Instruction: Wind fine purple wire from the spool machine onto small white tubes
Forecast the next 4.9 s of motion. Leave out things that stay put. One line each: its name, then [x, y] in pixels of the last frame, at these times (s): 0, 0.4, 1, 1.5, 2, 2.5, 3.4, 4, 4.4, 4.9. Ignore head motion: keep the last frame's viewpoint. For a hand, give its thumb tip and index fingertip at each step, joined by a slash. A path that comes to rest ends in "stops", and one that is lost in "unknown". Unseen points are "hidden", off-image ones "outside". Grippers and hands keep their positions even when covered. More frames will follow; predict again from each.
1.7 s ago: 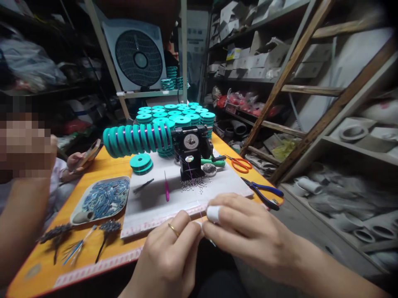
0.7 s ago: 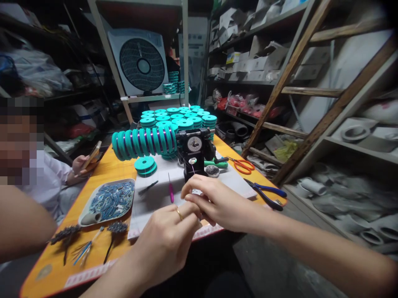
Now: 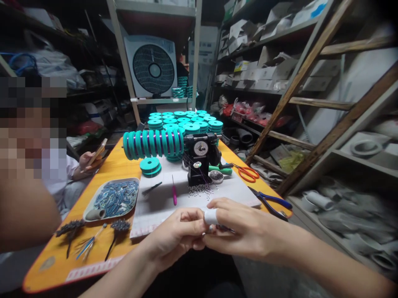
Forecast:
small wire-wrapped stem with grey beaded tip: [215, 228] [209, 229] [206, 216] [208, 219] [200, 231] [204, 230] [206, 222] stops
left hand: [213, 226]/[208, 230] [213, 234]/[206, 235] [199, 220]/[206, 229] [198, 223]/[206, 234] [203, 220]/[198, 232] [208, 226]/[198, 236] [208, 223]/[199, 237] [205, 221]/[201, 235] [198, 224]/[203, 233] [201, 226]/[203, 237]
right hand: [209, 237]/[209, 237] [211, 241]/[208, 250] [199, 203]/[200, 209] [190, 202]/[192, 205] [212, 236]/[202, 242] [205, 244]/[202, 254] [207, 224]/[204, 215] [206, 240]/[201, 244] [202, 227]/[203, 234] [194, 206]/[196, 202]

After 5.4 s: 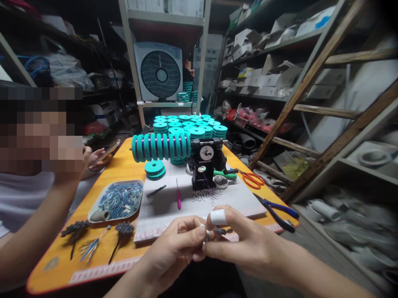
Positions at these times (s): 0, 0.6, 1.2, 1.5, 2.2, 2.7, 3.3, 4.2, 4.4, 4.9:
small wire-wrapped stem with grey beaded tip: [210, 235] [210, 233] [205, 231] [214, 243] [206, 238] [201, 228] [204, 235] [204, 237] [203, 236] [210, 240]
left hand: [209, 228]/[207, 241] [203, 234]/[205, 247] [210, 234]/[206, 248] [210, 242]/[208, 259] [199, 250]/[210, 257] [192, 234]/[195, 244] [194, 238]/[204, 249] [206, 233]/[199, 241] [205, 232]/[199, 239] [206, 238]/[198, 247]
right hand: [215, 246]/[202, 252] [214, 248]/[213, 259] [211, 228]/[209, 234] [232, 250]/[230, 251] [222, 250]/[208, 254] [208, 222]/[206, 235] [196, 213]/[197, 218] [209, 245]/[208, 249] [208, 248]/[203, 251] [209, 255]/[205, 261]

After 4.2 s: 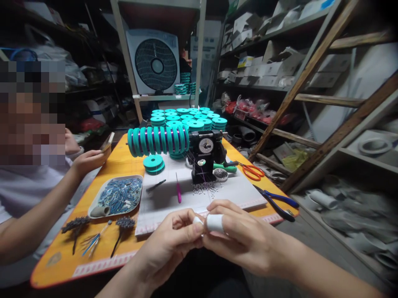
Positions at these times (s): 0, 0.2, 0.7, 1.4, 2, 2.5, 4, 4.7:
left hand: [206, 226]/[199, 233] [205, 225]/[199, 231] [207, 230]/[198, 239] [202, 232]/[200, 243] [205, 229]/[198, 239] [201, 227]/[200, 238] [212, 231]/[203, 241] [194, 226]/[204, 235]
right hand: [210, 237]/[208, 241] [208, 240]/[203, 243] [210, 246]/[205, 253] [202, 207]/[196, 207] [205, 241]/[205, 241] [206, 218]/[204, 229] [213, 250]/[210, 263] [197, 203]/[195, 203]

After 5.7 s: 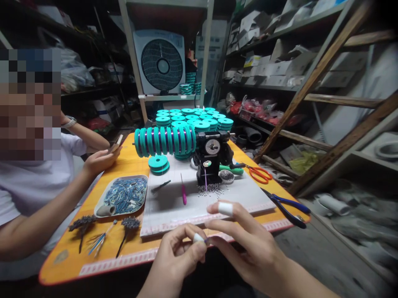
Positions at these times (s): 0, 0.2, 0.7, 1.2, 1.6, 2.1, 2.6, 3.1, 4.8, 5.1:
small wire-wrapped stem with grey beaded tip: [206, 241] [209, 240] [213, 243] [231, 242] [227, 240] [227, 236] [212, 234] [182, 219] [225, 239] [220, 237]
left hand: [207, 238]/[201, 250] [206, 244]/[201, 252] [211, 246]/[206, 255] [230, 246]/[223, 256] [229, 245]/[232, 255] [229, 244]/[232, 254] [218, 241]/[213, 253] [193, 229]/[189, 244] [227, 245]/[223, 256] [218, 249]/[222, 256]
right hand: [220, 235]/[208, 233] [223, 248]/[217, 250] [222, 260]/[213, 261] [259, 261]/[240, 251] [239, 244]/[230, 240] [248, 248]/[243, 254] [249, 228]/[232, 224] [195, 225]/[191, 228] [247, 263]/[230, 251] unknown

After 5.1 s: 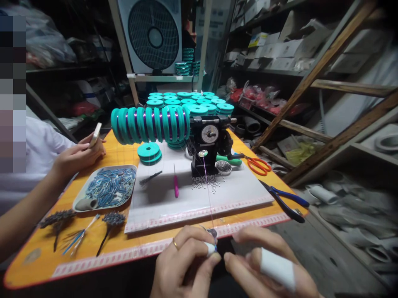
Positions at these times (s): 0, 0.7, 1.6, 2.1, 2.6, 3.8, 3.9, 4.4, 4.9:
small wire-wrapped stem with grey beaded tip: [213, 238] [186, 231] [207, 239] [210, 236] [205, 233] [213, 250] stops
left hand: [210, 252]/[214, 262] [170, 240]/[184, 250] [210, 250]/[206, 255] [219, 251]/[213, 260] [215, 251]/[217, 263] [214, 253]/[212, 260] [214, 253]/[213, 261] [214, 253]/[215, 263] [210, 252]/[215, 264]

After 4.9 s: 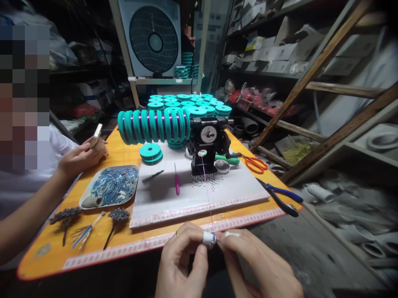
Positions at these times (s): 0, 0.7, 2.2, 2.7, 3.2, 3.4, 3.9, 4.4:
small wire-wrapped stem with grey beaded tip: [214, 239] [214, 239] [215, 239] [216, 241] [219, 242] [222, 242] [221, 240] [216, 236]
left hand: [209, 241]/[214, 250] [213, 242]/[216, 249] [208, 245]/[214, 247] [214, 243]/[215, 251] [217, 245]/[222, 250] [216, 243]/[223, 248] [215, 240]/[224, 249] [218, 236]/[217, 249]

